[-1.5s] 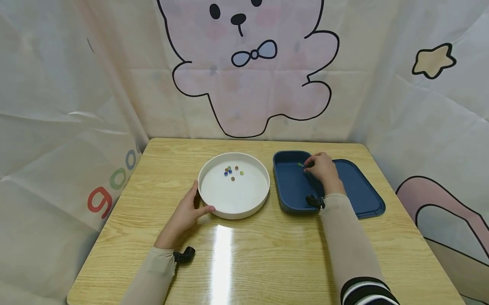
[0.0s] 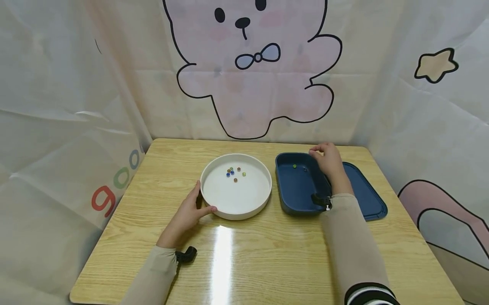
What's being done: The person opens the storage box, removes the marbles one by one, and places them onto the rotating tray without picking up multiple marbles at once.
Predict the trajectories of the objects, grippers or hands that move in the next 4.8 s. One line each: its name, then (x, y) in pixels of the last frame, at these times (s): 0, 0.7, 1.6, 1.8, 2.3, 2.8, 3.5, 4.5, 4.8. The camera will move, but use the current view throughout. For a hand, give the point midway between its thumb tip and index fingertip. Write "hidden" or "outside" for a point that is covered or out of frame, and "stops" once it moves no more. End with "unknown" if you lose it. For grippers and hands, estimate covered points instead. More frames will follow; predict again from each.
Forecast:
pale blue-green glass marble: (310, 152) (297, 145) (257, 148) (251, 152) (239, 159) (237, 162) (233, 176) stops
right hand: (315, 151) (301, 144) (260, 148) (254, 151) (241, 159) (239, 161) (254, 144) (307, 142) (312, 147)

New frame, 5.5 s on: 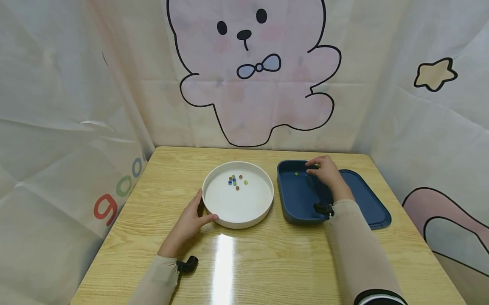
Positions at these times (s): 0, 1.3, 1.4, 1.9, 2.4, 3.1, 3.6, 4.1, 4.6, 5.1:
amber glass marble: hidden hidden hidden (296, 154) (272, 157) (237, 167) (238, 185) stops
right hand: (311, 168) (310, 176) (311, 170) (300, 154) (276, 156) (241, 166) (242, 164) (265, 151) (291, 151) (309, 158)

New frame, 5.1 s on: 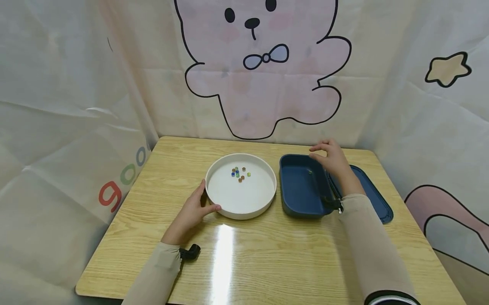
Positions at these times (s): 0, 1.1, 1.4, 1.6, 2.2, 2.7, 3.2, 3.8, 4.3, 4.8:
yellow-green glass marble: (310, 172) (310, 172) (312, 174) (313, 174) (309, 160) (297, 151) (270, 157) (248, 167) (245, 184) (245, 184)
right hand: (314, 153) (316, 169) (315, 172) (316, 174) (314, 161) (300, 151) (274, 157) (251, 166) (250, 167) (256, 162)

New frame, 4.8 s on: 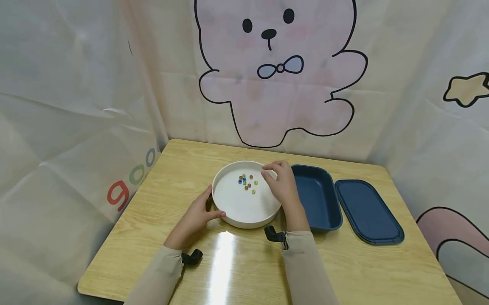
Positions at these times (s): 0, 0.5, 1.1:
left hand: (222, 198) (218, 193) (204, 187)
right hand: (266, 170) (275, 171) (300, 183)

